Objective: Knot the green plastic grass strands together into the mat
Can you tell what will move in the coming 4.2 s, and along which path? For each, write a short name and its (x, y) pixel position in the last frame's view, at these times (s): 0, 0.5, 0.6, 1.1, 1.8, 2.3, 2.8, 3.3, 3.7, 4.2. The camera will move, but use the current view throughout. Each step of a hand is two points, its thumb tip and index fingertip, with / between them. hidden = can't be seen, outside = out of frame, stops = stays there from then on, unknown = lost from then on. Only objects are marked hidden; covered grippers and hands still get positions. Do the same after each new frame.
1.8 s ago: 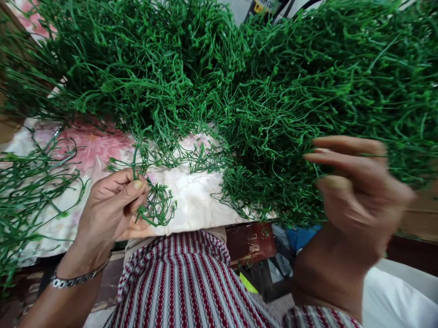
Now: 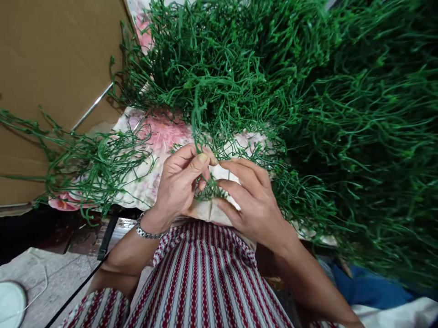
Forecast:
green plastic grass sprig: (204, 173) (208, 178) (215, 180) (211, 176) (224, 157) (224, 160) (222, 163) (220, 165) (221, 164) (217, 182)
left hand: (206, 152)/(208, 159) (204, 176)/(208, 167) (212, 185)/(218, 178) (206, 175)/(212, 173) (225, 154)/(222, 159) (221, 155)/(217, 153) (225, 160)/(221, 165) (223, 161)/(220, 167) (226, 163)/(221, 170) (230, 181)/(214, 192)
right hand: (229, 191)/(228, 189) (227, 170)/(227, 177) (224, 171)/(224, 176) (220, 178)/(216, 172) (231, 158)/(234, 155) (232, 162)/(233, 160) (232, 163)/(226, 160) (233, 167)/(233, 178) (237, 166)/(236, 179) (230, 182)/(230, 196)

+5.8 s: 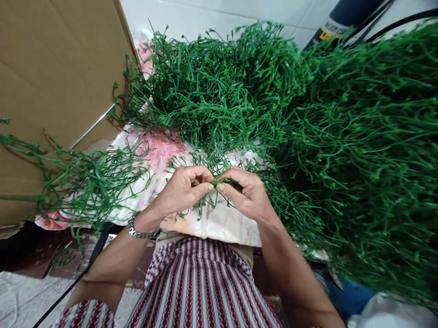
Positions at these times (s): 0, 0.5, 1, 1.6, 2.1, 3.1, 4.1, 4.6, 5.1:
green plastic grass sprig: (207, 190) (210, 189) (208, 195) (204, 200) (205, 197) (201, 194) (204, 192) (205, 192) (198, 189)
small bunch of green plastic strands: hidden hidden hidden (220, 193) (221, 190) (231, 193) (283, 172) (219, 195) (217, 193)
left hand: (211, 186)/(210, 188) (212, 182)/(209, 187) (216, 186)/(197, 193) (213, 188)/(200, 203) (216, 185)/(204, 198) (204, 171)/(196, 187) (206, 188)/(200, 191) (213, 192)/(201, 194) (198, 177)/(194, 177)
right hand: (217, 185)/(216, 186) (210, 188)/(218, 193) (210, 191)/(220, 195) (218, 194)/(218, 207) (219, 190)/(217, 203) (235, 185)/(231, 200) (260, 169)/(258, 170) (207, 198)/(217, 203) (207, 194)/(211, 202)

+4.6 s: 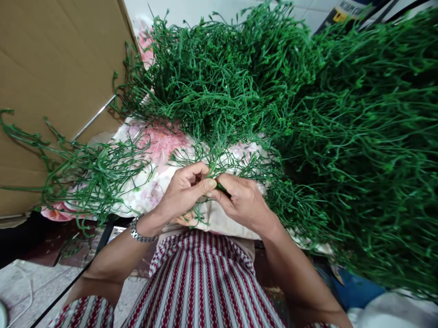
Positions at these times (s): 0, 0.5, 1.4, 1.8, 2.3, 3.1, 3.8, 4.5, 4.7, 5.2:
green plastic grass sprig: (208, 184) (201, 181) (208, 182) (208, 194) (207, 183) (216, 186) (217, 187) (216, 195) (216, 206) (200, 181)
small bunch of green plastic strands: (222, 187) (220, 186) (221, 183) (224, 196) (263, 184) (227, 191) (227, 193) (224, 200) (229, 208) (376, 228)
left hand: (216, 183)/(203, 186) (201, 168)/(196, 168) (213, 171)/(204, 177) (214, 174)/(206, 179) (214, 169)/(201, 176) (220, 178)/(217, 174) (219, 190)/(214, 191) (215, 202)/(200, 206) (219, 212)/(197, 214) (204, 183)/(203, 187)
right hand: (210, 190)/(220, 196) (210, 186)/(214, 195) (212, 186)/(212, 195) (220, 204)/(219, 207) (256, 186)/(253, 191) (220, 191)/(219, 187) (225, 188)/(227, 193) (217, 202)/(223, 203) (219, 217)/(223, 221) (353, 217)/(342, 216)

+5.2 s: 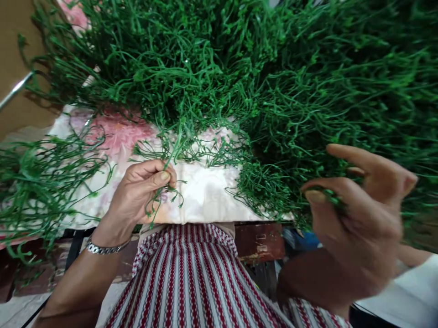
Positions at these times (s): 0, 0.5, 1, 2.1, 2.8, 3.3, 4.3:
green plastic grass sprig: (166, 173) (170, 171) (176, 173) (166, 181) (164, 182) (170, 169) (158, 161)
small bunch of green plastic strands: hidden hidden hidden (182, 183) (202, 172) (186, 188) (179, 202)
left hand: (170, 174)/(171, 179) (175, 173)/(173, 175) (186, 170)/(184, 172) (170, 173)/(172, 181) (164, 161)/(165, 175) (176, 170)/(180, 178) (163, 163)/(160, 174)
right hand: (311, 188)/(302, 188) (269, 192)/(282, 165) (197, 200)/(193, 175) (180, 187)/(187, 197) (200, 174)/(191, 179) (171, 192)/(177, 192) (178, 207)/(180, 211)

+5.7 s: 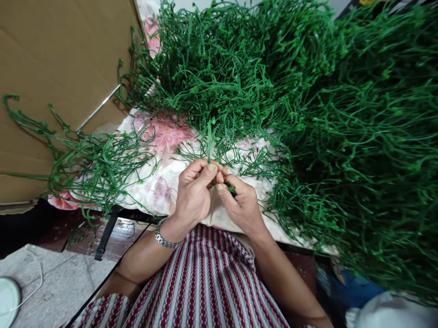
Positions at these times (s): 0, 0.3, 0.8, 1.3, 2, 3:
green plastic grass sprig: (209, 162) (211, 164) (209, 173) (199, 224) hidden (85, 147)
small bunch of green plastic strands: (229, 189) (229, 191) (224, 210) (232, 188) (218, 162) (313, 203)
left hand: (218, 164)/(217, 174) (219, 167)/(218, 175) (214, 169)/(207, 183) (181, 230)/(169, 247) unknown
right hand: (217, 186)/(217, 186) (218, 187)/(220, 188) (214, 208)/(220, 218) (224, 188)/(226, 191) (212, 159)/(215, 165) (301, 197)/(297, 201)

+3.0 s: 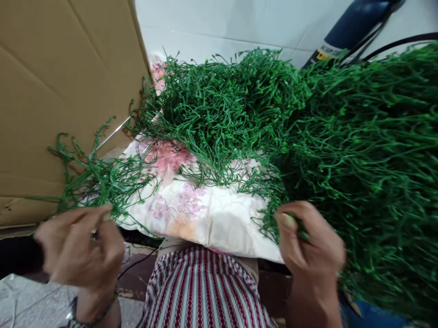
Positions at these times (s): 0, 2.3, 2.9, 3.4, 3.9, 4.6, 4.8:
green plastic grass sprig: hidden hidden hidden (167, 208) (199, 244) (206, 216) (207, 226)
small bunch of green plastic strands: (294, 220) (159, 301) hidden hidden hidden hidden hidden
right hand: (285, 215)/(282, 219) (151, 310)/(134, 293) (202, 202)/(194, 191) (223, 185)/(208, 178) (228, 230)/(215, 207) (238, 224)/(238, 226) (237, 225)/(236, 227)

